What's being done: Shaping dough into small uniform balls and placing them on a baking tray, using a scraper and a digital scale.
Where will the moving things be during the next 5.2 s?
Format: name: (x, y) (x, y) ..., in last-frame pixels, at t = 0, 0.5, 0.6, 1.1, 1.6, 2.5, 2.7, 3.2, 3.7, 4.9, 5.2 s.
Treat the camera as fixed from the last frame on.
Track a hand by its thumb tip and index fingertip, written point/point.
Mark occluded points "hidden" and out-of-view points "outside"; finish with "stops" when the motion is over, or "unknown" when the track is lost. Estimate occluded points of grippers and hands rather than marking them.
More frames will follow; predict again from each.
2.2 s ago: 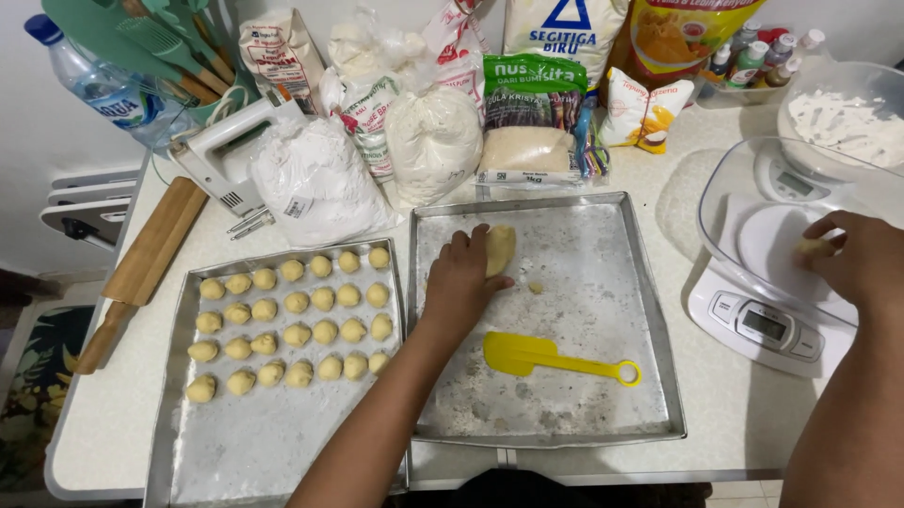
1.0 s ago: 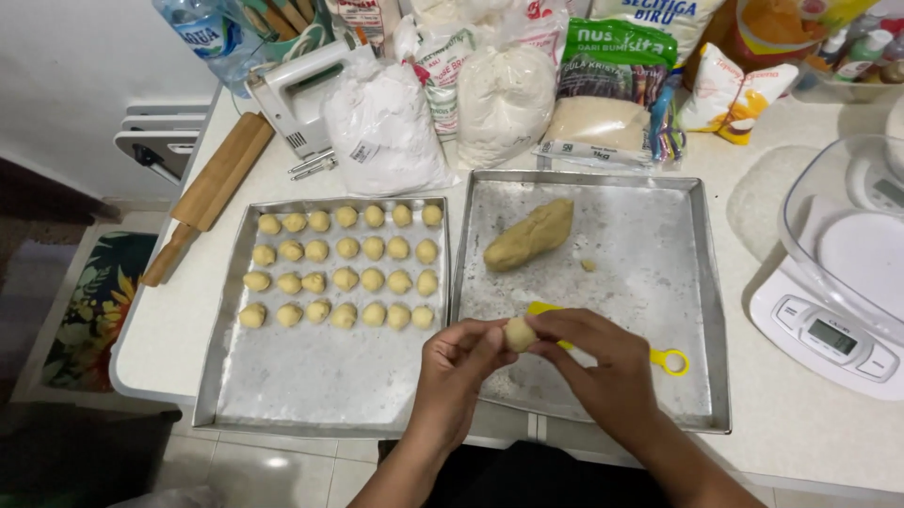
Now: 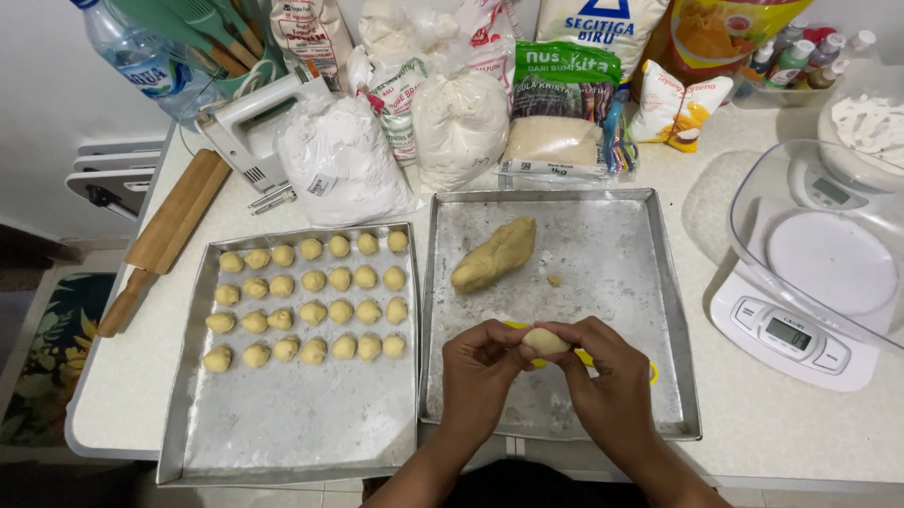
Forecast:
yellow plastic spatula: (579, 357) (579, 357) (579, 357) (579, 357) (579, 357) (579, 357) (579, 357) (579, 357) (556, 357) (558, 285) (536, 274)
large log of dough: (496, 255) (496, 255) (496, 255) (496, 255) (496, 255) (496, 255) (496, 255) (496, 255) (514, 250) (508, 296) (507, 296)
small dough ball: (545, 343) (522, 326) (525, 330) (540, 328) (539, 326) (173, 395) (201, 395) stops
left hand: (535, 346)/(530, 341) (514, 333)/(505, 328) (521, 335)/(511, 334) (533, 333)/(528, 326) (530, 336)/(529, 323) (181, 402)/(164, 414) (209, 406)/(188, 391) (218, 411)/(207, 401) (547, 273)/(496, 220) (541, 298)/(526, 275) (536, 298)/(525, 282)
right hand: (549, 345)/(538, 328) (539, 346)/(547, 298) (530, 353)/(536, 316) (544, 335)/(549, 332) (534, 336)/(541, 305) (564, 311)/(559, 286) (567, 310)/(561, 284) (574, 312)/(564, 293) (554, 365)/(547, 335) (564, 288)/(565, 286) (554, 295)/(547, 301)

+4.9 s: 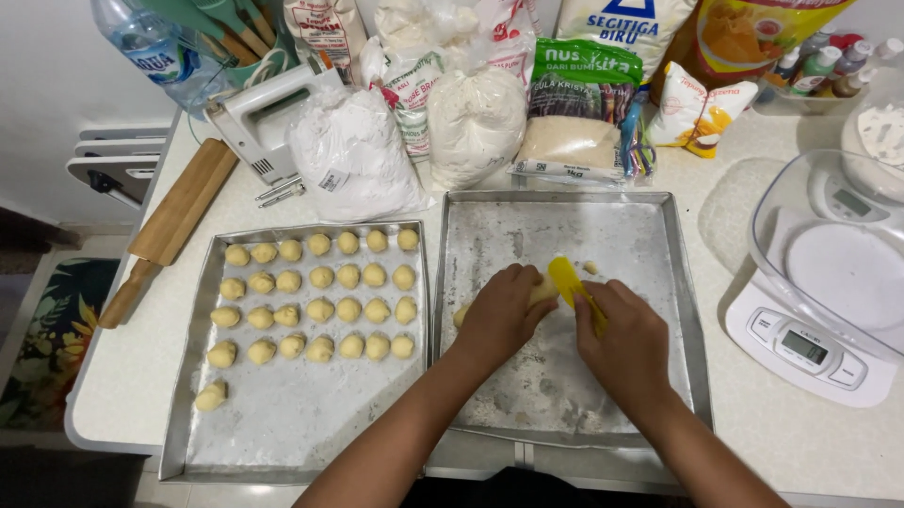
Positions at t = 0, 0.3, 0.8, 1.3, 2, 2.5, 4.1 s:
yellow plastic spatula: (582, 296) (552, 275) (529, 243) (563, 280) (633, 260) (650, 291) (650, 291)
small dough ball: hidden hidden hidden hidden (580, 308) hidden (569, 259)
left hand: (554, 304)/(538, 280) (548, 304)/(537, 286) (541, 303)/(538, 289) (539, 292)/(532, 280) (547, 305)/(542, 277) (547, 298)/(541, 278) (525, 275)/(538, 253)
right hand: (580, 296)/(580, 294) (568, 302)/(560, 307) (546, 266)/(540, 276) (575, 309)/(569, 320) (608, 288)/(619, 262) (622, 331)/(618, 326) (576, 251)/(549, 246)

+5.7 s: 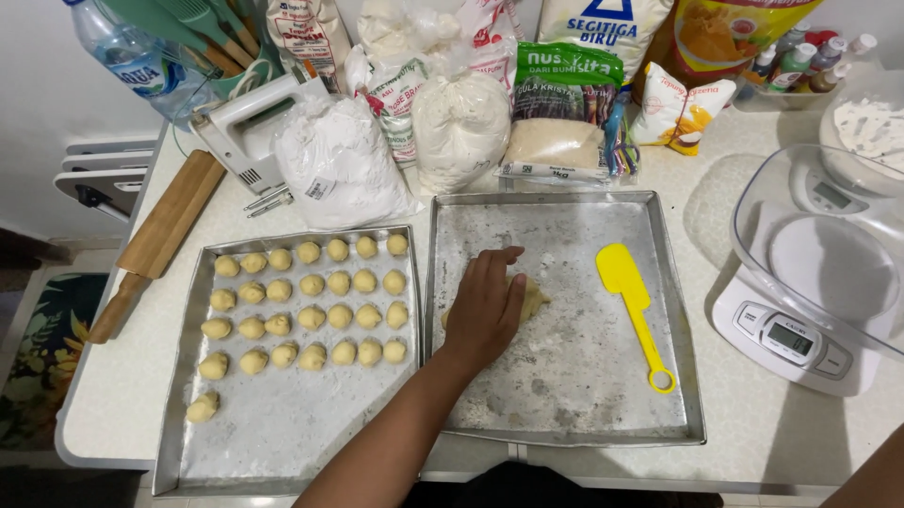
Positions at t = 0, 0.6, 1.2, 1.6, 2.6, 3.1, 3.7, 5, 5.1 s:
small dough ball: hidden (843, 264) (857, 273) (857, 273) (850, 268) (563, 262) (550, 273) (251, 389) (250, 386)
left hand: (518, 272)/(522, 252) (519, 277)/(522, 253) (546, 305)/(529, 267) (544, 302)/(529, 273) (550, 315)/(525, 255) (536, 273)/(532, 241) (544, 274)/(538, 250) (251, 404)/(243, 392) (254, 407)/(247, 397)

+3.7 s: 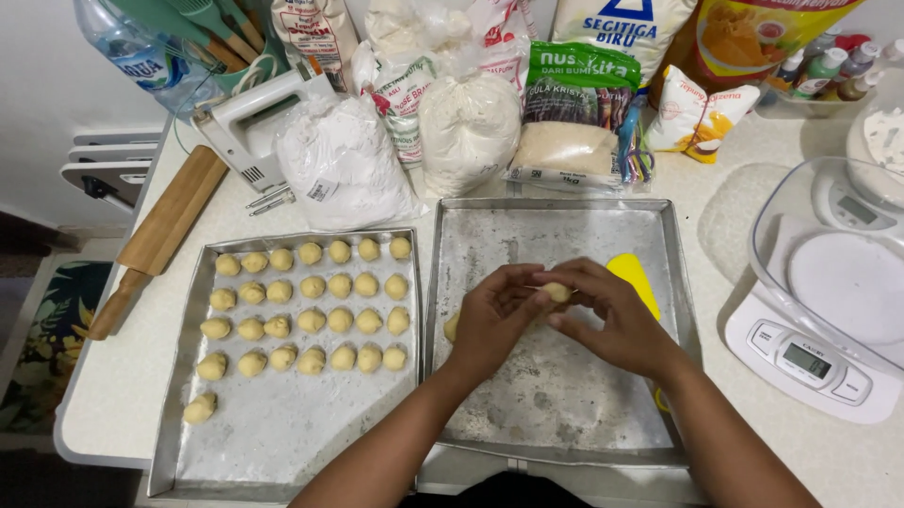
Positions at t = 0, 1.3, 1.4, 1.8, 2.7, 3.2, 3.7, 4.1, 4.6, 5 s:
yellow plastic spatula: (646, 301) (646, 301) (646, 301) (646, 301) (629, 313) (601, 298) (599, 331) (593, 351) stops
metal baking tray with dough balls: (292, 358) (292, 358) (292, 358) (292, 358) (292, 358) (292, 358) (292, 358) (299, 361) (289, 374) (217, 449)
large log of dough: (487, 316) (487, 316) (487, 316) (487, 316) (511, 303) (513, 298) (494, 317) stops
small dough ball: (555, 294) (249, 399) (249, 395) (322, 399) stops
left hand: (549, 295)/(544, 269) (251, 413)/(243, 400) (254, 415)/(247, 405) (391, 355)/(392, 332) (527, 283)/(522, 281) (534, 302)/(524, 271) (482, 294)/(465, 254) (181, 328)/(177, 343) (156, 364)/(155, 382) (19, 493)/(60, 488)
right hand: (546, 317)/(536, 278) (578, 269)/(571, 247) (579, 269)/(571, 247) (612, 254)/(610, 260) (609, 310)/(633, 263) (596, 269)/(588, 255) (592, 287)/(604, 266) (435, 393)/(451, 402) (401, 379)/(426, 345) (365, 382)/(374, 379)

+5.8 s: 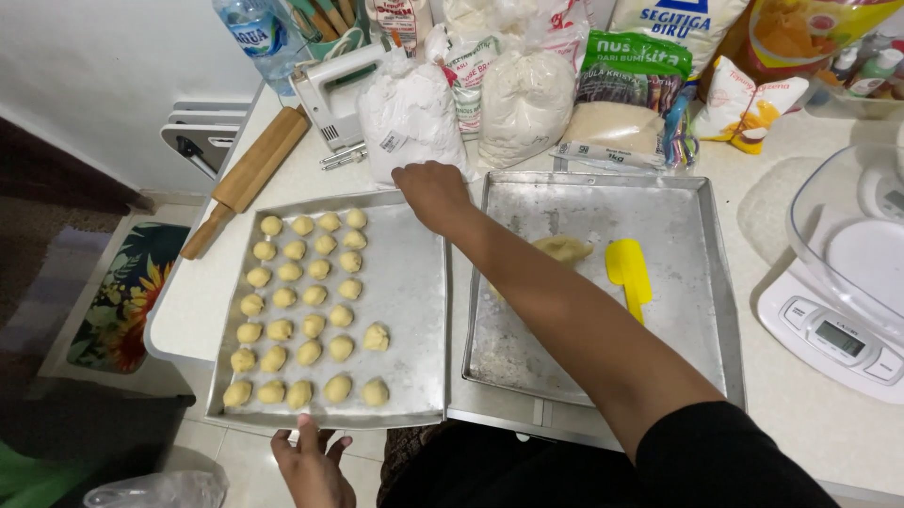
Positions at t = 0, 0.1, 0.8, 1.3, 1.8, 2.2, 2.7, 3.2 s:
yellow plastic spatula: (633, 296) (633, 296) (633, 296) (638, 298) (661, 287) (631, 260) (608, 247) (600, 220)
large log of dough: (554, 253) (554, 253) (554, 253) (546, 265) (575, 268) (565, 272) (562, 274) (571, 268)
left hand: (297, 417)/(293, 422) (298, 411)/(290, 416) (422, 303)/(400, 274) (579, 263)/(569, 236) (602, 264)/(605, 246) (604, 274)/(604, 268) (602, 271)/(600, 265) (607, 268)/(593, 263)
right hand: (428, 198)/(413, 194) (428, 198)/(411, 190) (589, 139)/(585, 145) (627, 281)/(653, 256) (660, 255)/(668, 246) (643, 261)/(640, 261) (614, 262)/(607, 261) (614, 234)/(616, 250)

